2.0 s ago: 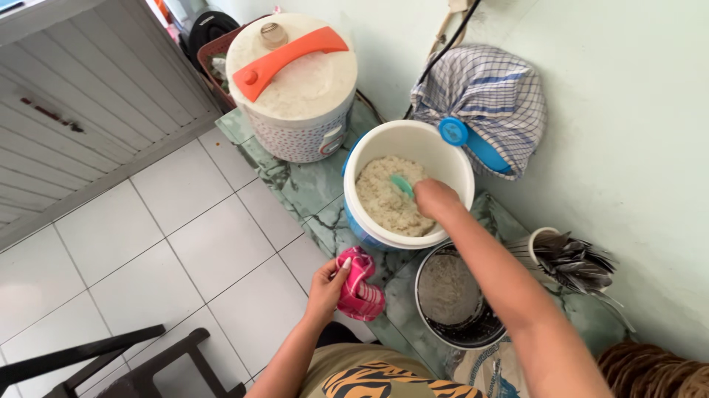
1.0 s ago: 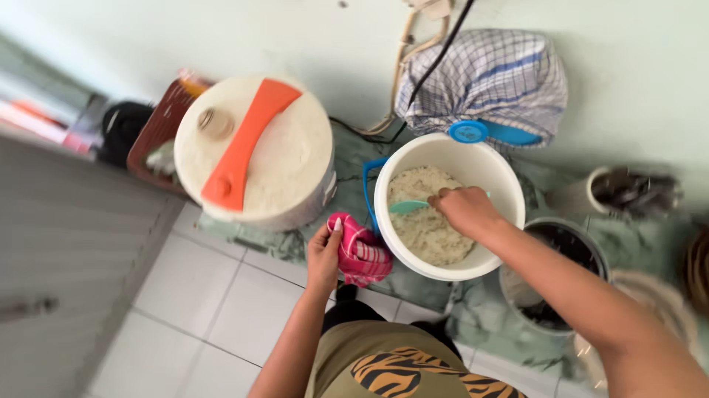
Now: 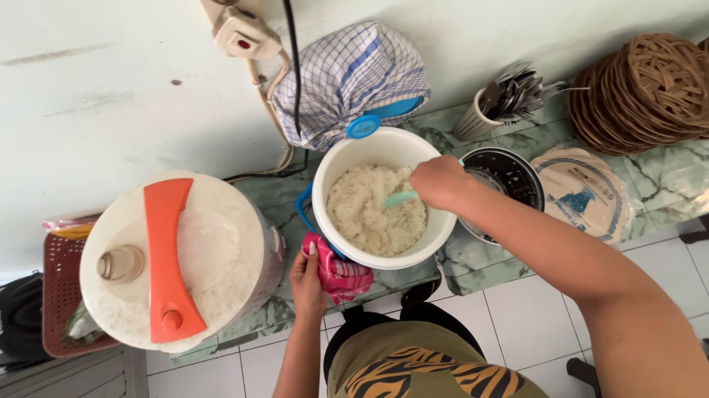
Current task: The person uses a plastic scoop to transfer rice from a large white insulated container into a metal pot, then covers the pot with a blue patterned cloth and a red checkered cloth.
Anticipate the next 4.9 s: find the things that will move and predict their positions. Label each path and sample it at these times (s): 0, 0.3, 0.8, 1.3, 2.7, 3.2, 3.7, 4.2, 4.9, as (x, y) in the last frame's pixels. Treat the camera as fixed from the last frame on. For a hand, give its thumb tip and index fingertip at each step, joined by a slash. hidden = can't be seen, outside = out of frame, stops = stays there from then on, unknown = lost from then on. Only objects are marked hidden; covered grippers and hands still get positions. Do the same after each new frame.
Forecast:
turquoise plastic rice scoop: (403, 198) (419, 224) (394, 185) (387, 204) (394, 228) (383, 190) (371, 182) (394, 188) (393, 170)
right hand: (433, 192)/(431, 193) (429, 209)/(430, 208) (423, 186)/(425, 182) (412, 217)/(411, 217) (418, 222)/(421, 220) (410, 199)/(409, 196) (392, 204)/(393, 204) (415, 200)/(417, 198) (405, 182)/(416, 187)

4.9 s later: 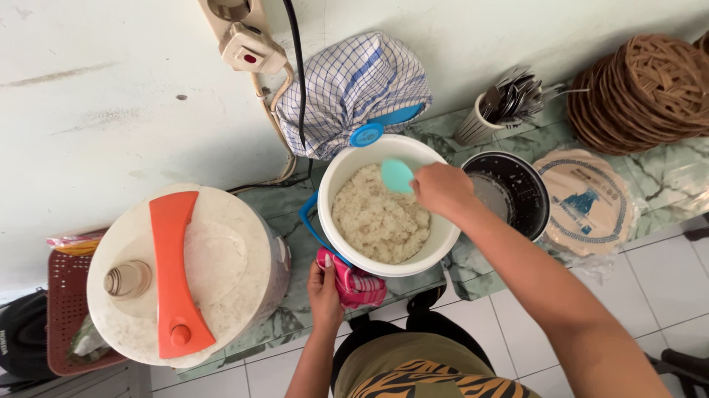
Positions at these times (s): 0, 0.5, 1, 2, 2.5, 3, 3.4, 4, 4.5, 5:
turquoise plastic rice scoop: (400, 177) (361, 214) (524, 149) (506, 180) (500, 193) (507, 200) (526, 182) (511, 181) (441, 202) (497, 176)
pink-red checkered cloth: (356, 283) (359, 283) (387, 299) (495, 257) (496, 260) (491, 267) (485, 272) (461, 290) (447, 299) (448, 280)
left hand: (326, 260)/(335, 258) (326, 260)/(336, 260) (362, 284)/(368, 278) (504, 224)/(495, 232) (507, 228)/(500, 233) (500, 232)/(491, 236) (477, 244)/(475, 251) (435, 268)/(441, 269) (411, 282)/(419, 275) (431, 269)/(426, 259)
right hand: (413, 188)/(423, 193) (395, 230)/(389, 226) (546, 173)/(544, 167) (517, 182)/(519, 180) (514, 197)/(507, 186) (524, 199)/(514, 187) (548, 180)/(538, 167) (540, 194)/(539, 166) (471, 210)/(467, 195) (527, 183)/(519, 163)

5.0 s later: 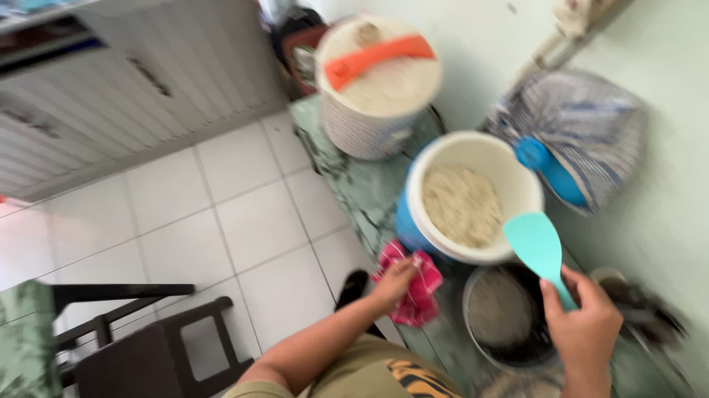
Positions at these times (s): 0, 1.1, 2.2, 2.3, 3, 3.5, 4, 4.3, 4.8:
turquoise plastic rice scoop: (539, 251) (523, 310) (503, 309) (507, 310) (521, 313) (511, 322) (538, 310) (524, 297) (508, 295)
pink-red checkered cloth: (410, 285) (436, 294) stops
left hand: (417, 264)/(423, 262) (459, 294)/(458, 295) (468, 304)/(462, 305) (468, 304)/(461, 305) (467, 305)/(462, 305) (467, 306)/(459, 306) (468, 305)/(462, 306) (469, 305)/(460, 305) (472, 304)/(455, 304)
right hand: (546, 282)/(563, 269) (543, 332)/(544, 320) (518, 329)/(520, 317) (524, 329)/(526, 318) (545, 332)/(545, 322) (533, 338)/(533, 326) (550, 327)/(559, 324) (530, 313)/(541, 310) (515, 313)/(527, 312)

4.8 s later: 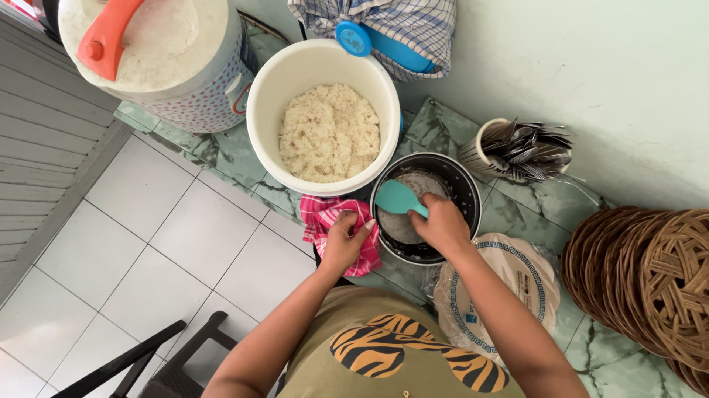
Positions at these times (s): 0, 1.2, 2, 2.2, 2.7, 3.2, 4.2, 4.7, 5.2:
turquoise plastic rice scoop: (400, 199) (415, 193) (410, 185) (422, 206) (440, 236) (449, 236) (454, 194) (467, 206) (458, 205)
pink-red checkered cloth: (339, 233) (335, 236) (332, 235) (331, 236) (338, 240) (344, 227) (351, 231) (355, 225) (354, 225)
left hand: (372, 224)/(359, 232) (373, 227)/(356, 234) (369, 226)/(354, 232) (365, 223)/(358, 227) (385, 239)/(373, 237) (370, 216)/(372, 207) (390, 227)/(386, 226) (393, 213)/(385, 206) (391, 213)/(386, 206)
right hand: (411, 213)/(423, 204) (425, 210)/(436, 206) (420, 205)/(428, 199) (434, 224)/(442, 218) (450, 256)/(460, 252) (450, 261)/(459, 259) (448, 226)/(466, 212) (467, 234)/(477, 228) (454, 235)/(465, 227)

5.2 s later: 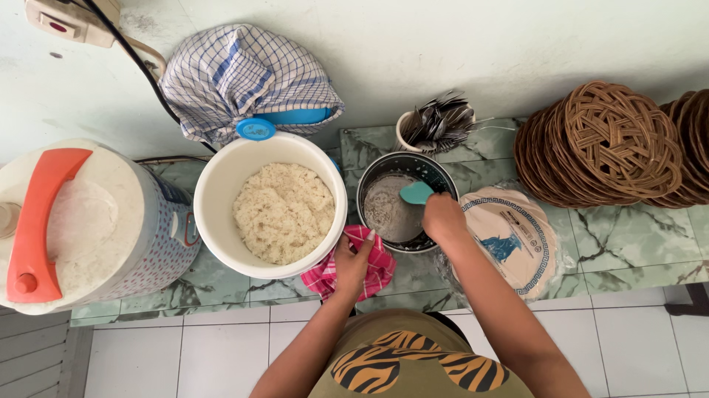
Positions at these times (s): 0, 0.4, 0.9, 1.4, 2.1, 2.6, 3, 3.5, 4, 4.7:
turquoise plastic rice scoop: (418, 193) (403, 186) (394, 184) (377, 176) (280, 165) (226, 132) (225, 132) (232, 124) (255, 124) (230, 171)
pink-red checkered cloth: (349, 265) (348, 265) (348, 266) (338, 280) (318, 302) (311, 308) (309, 311) (312, 310) (321, 308) (314, 319)
blue lid wrapped in blue plaid cloth: (250, 85) (250, 85) (250, 85) (250, 85) (250, 85) (257, 76) (264, 74) (266, 59) (286, 73) (279, 185)
left hand: (372, 235)/(364, 232) (371, 234)/(363, 233) (370, 234)/(363, 235) (358, 256)/(355, 254) (299, 294)/(302, 289) (287, 301)/(291, 297) (283, 299)/(286, 294) (286, 294)/(290, 291) (295, 295)/(299, 289) (286, 310)/(291, 305)
right hand: (431, 218)/(435, 207) (419, 212)/(422, 200) (412, 201)/(412, 186) (403, 206)/(409, 190) (310, 182)/(316, 167) (259, 130)/(238, 104) (254, 135)/(240, 115) (266, 116)/(255, 103) (287, 133)/(271, 92) (263, 184)/(252, 169)

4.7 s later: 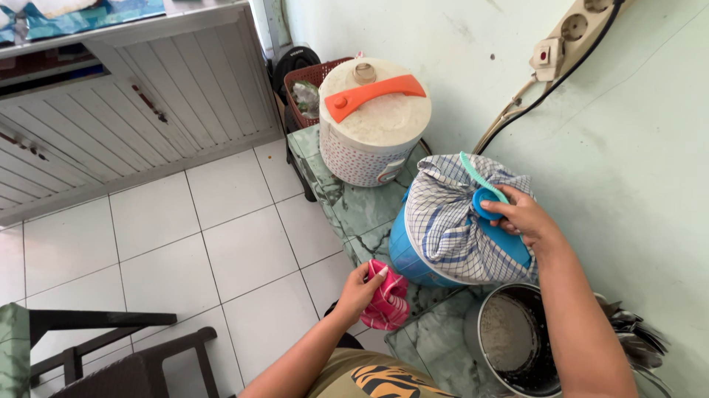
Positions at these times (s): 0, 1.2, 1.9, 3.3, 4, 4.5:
turquoise plastic rice scoop: (481, 179) (495, 167) (535, 178) (464, 256) hidden hidden
pink-red checkered cloth: (385, 296) (376, 209) (385, 184) (358, 162) (399, 191) (405, 187)
blue lid wrapped in blue plaid cloth: (471, 219) (459, 206) (468, 207) (446, 166) (462, 216) (456, 212)
left hand: (384, 270)/(386, 272) (439, 200)/(419, 160) (481, 205)/(471, 161) (465, 158)/(452, 128) (475, 220)/(489, 190) (485, 217)/(495, 186)
right hand: (484, 206)/(483, 193) (510, 191)/(512, 182) (530, 196)/(539, 192) (511, 241)/(527, 223) (554, 256)/(563, 245) (502, 207)/(528, 192)

